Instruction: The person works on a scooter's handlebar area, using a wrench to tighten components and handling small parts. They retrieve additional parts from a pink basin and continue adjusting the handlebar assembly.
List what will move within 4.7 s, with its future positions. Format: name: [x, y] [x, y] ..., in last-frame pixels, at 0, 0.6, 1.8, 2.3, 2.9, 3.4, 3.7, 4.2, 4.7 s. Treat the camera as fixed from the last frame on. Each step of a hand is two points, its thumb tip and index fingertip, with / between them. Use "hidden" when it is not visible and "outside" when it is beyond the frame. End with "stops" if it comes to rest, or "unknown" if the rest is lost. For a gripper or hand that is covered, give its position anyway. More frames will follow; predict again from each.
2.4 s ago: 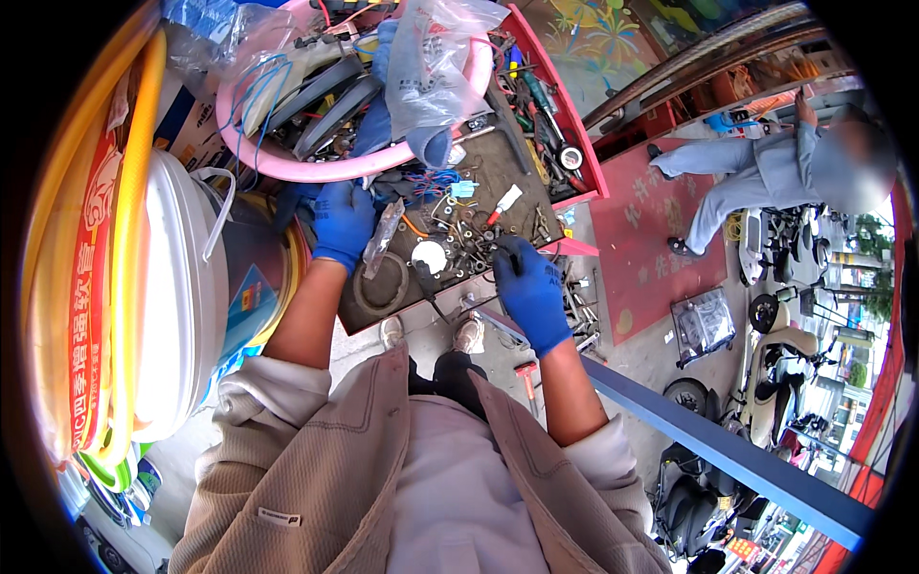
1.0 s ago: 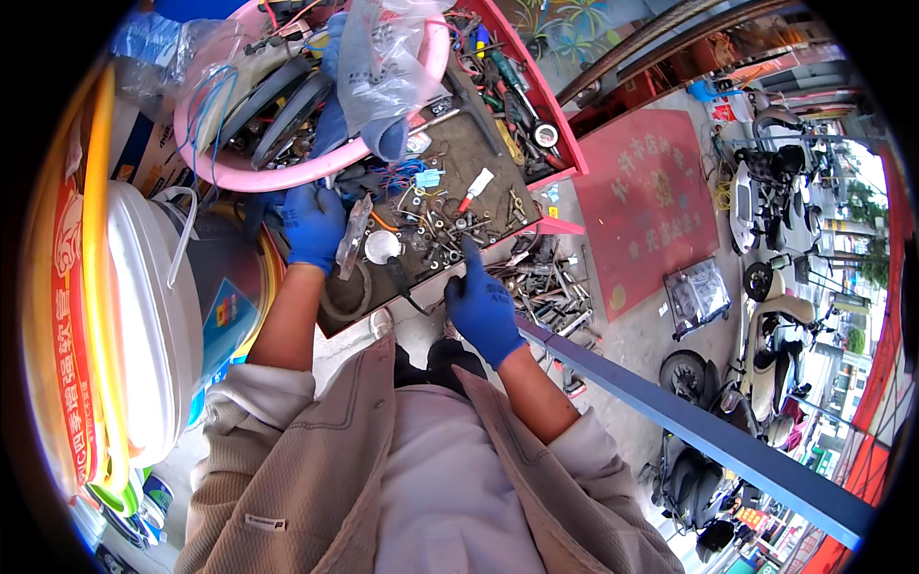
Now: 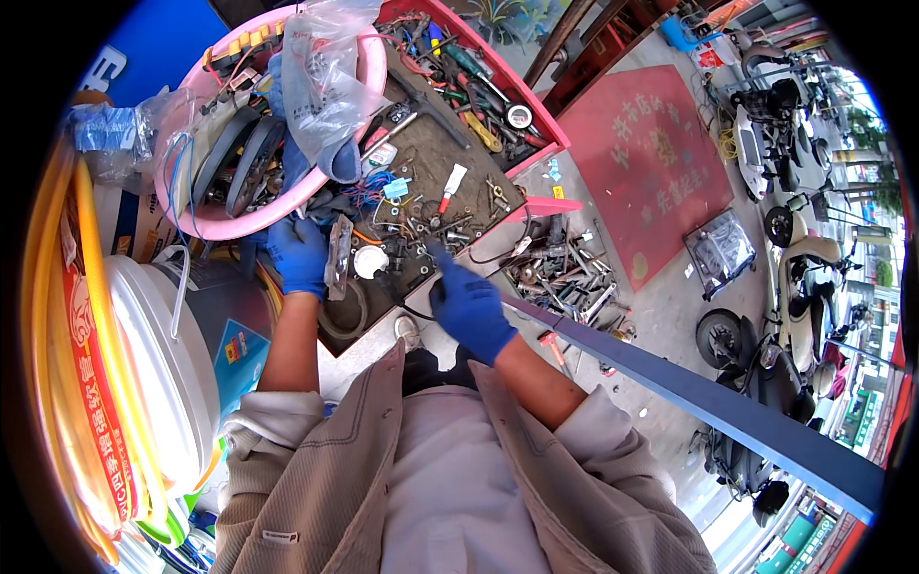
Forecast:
clear plastic bag: [326, 79] [326, 79] [326, 79] [341, 36] [242, 43] [180, 79] stops
blue cloth: [313, 141] [313, 141] [313, 141] [312, 108] [228, 63] [208, 102] stops
left hand: [302, 218]/[299, 212] [297, 217]/[293, 215] [336, 216]/[326, 196] [355, 213]/[348, 190] [343, 215]/[337, 187] [347, 220]/[338, 194] [349, 217]/[338, 186] [348, 223]/[338, 196] [348, 222]/[338, 195]
right hand: [441, 287]/[440, 240] [426, 301]/[416, 249] [474, 250]/[473, 238] [331, 128]/[341, 94] [230, 35]/[244, 34] [281, 69]/[281, 70] [355, 136]/[326, 126] [337, 137]/[320, 126] [307, 124]/[310, 105]

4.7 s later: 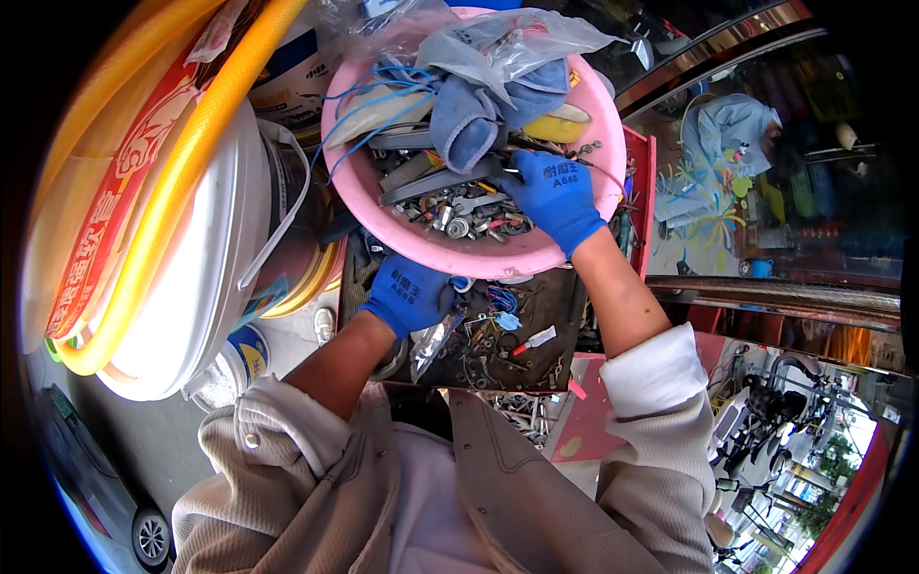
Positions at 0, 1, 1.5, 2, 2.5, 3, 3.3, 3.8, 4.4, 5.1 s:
right hand: [499, 179]/[516, 165] [514, 226]/[520, 172] [488, 187]/[526, 161] [501, 181]/[530, 158] [464, 228]/[448, 192] [521, 190]/[514, 174] [527, 198]/[518, 180] [536, 207]/[519, 203] [539, 211]/[511, 193] [530, 221]/[515, 219]

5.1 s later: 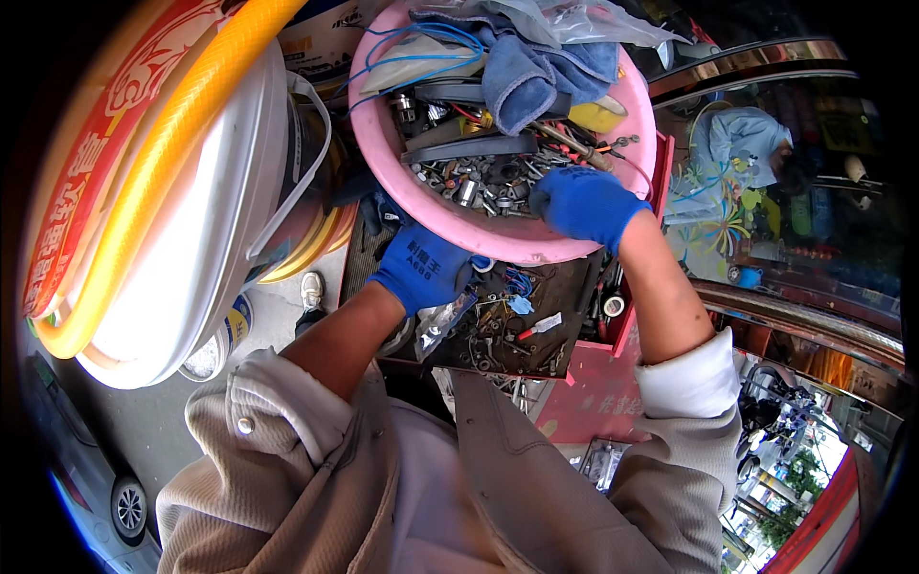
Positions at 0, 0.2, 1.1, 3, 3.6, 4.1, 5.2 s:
right hand: [552, 206]/[535, 201] [533, 195]/[514, 190] [538, 193]/[512, 191] [559, 193]/[544, 179] [563, 183]/[545, 163] [513, 192]/[495, 188] [523, 199]/[519, 183]

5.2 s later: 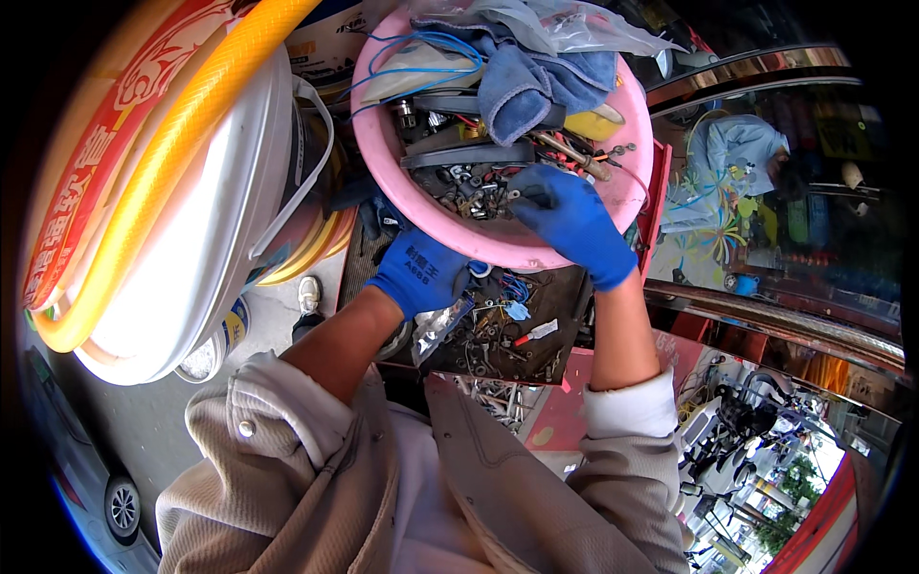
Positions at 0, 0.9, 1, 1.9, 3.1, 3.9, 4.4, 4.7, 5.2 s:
small metal sleeve: [514, 194] [591, 185] [596, 186] [590, 189] [536, 180] hidden hidden hidden hidden
right hand: [517, 205]/[514, 188] [606, 194]/[584, 170] [609, 196]/[591, 169] [589, 203]/[587, 177] [553, 189]/[534, 187] [529, 205]/[516, 185] [585, 191]/[585, 182] [554, 208]/[551, 199] [544, 212]/[531, 195]

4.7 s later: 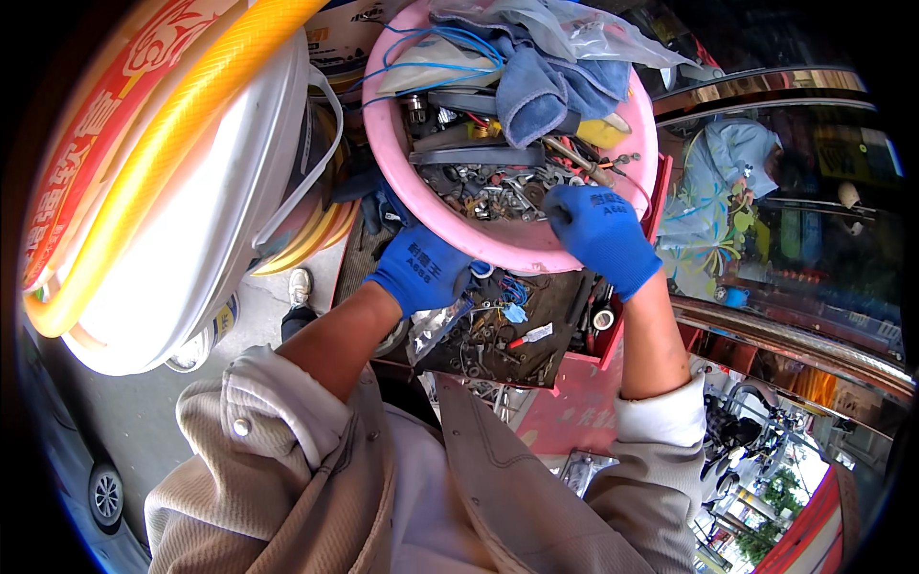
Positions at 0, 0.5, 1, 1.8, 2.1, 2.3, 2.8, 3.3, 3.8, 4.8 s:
left hand: [459, 270]/[467, 252] [462, 269]/[468, 248] [461, 267]/[471, 247] [457, 269]/[471, 244] [455, 268]/[470, 244] [455, 268]/[469, 243] [455, 265]/[457, 253] [452, 267]/[467, 247] [455, 267]/[465, 246] [441, 263]/[451, 242]
right hand: [559, 214]/[557, 205] [549, 217]/[536, 199] [543, 217]/[526, 210] [583, 199]/[572, 177] [559, 207]/[543, 185] [589, 191]/[580, 170] [490, 223]/[487, 198] [563, 197]/[564, 190] [529, 194]/[544, 184] [477, 160]/[500, 154]

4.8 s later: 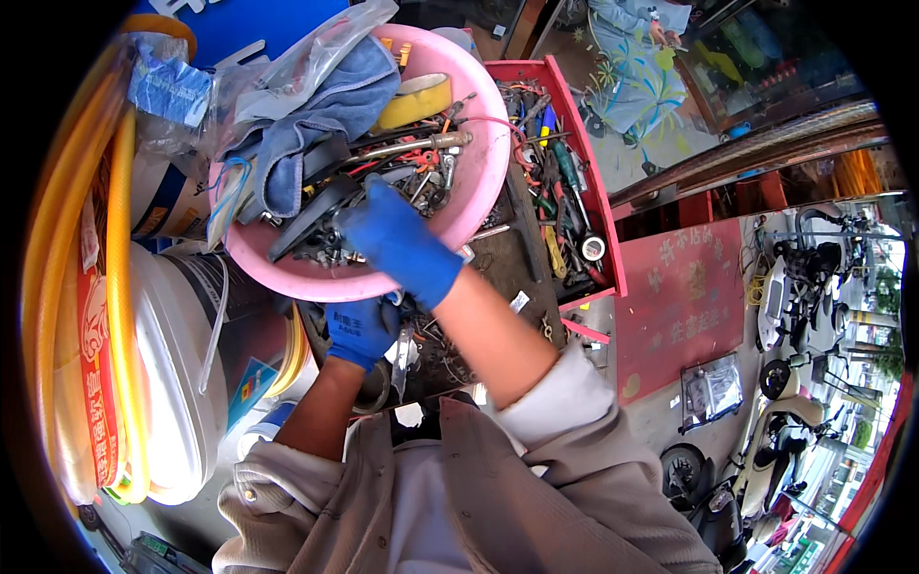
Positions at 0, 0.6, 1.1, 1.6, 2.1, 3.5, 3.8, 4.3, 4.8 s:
silver ring-shaped nut: hidden hidden hidden hidden hidden hidden [440, 184] [433, 177] [470, 177]
left hand: [392, 303]/[392, 280] [391, 303]/[396, 284] [398, 300]/[400, 284] [392, 283]/[387, 272] [397, 301]/[399, 276] [409, 294]/[405, 275] [414, 297]/[410, 278] [398, 299]/[398, 266] [398, 300]/[397, 267]
right hand: [345, 213]/[369, 188] [406, 214]/[408, 201] [369, 222]/[391, 220] [283, 291]/[316, 265] [431, 181]/[434, 175] [433, 173]/[444, 162] [444, 187]/[454, 183] [447, 187]/[436, 181] [485, 178]/[472, 160]

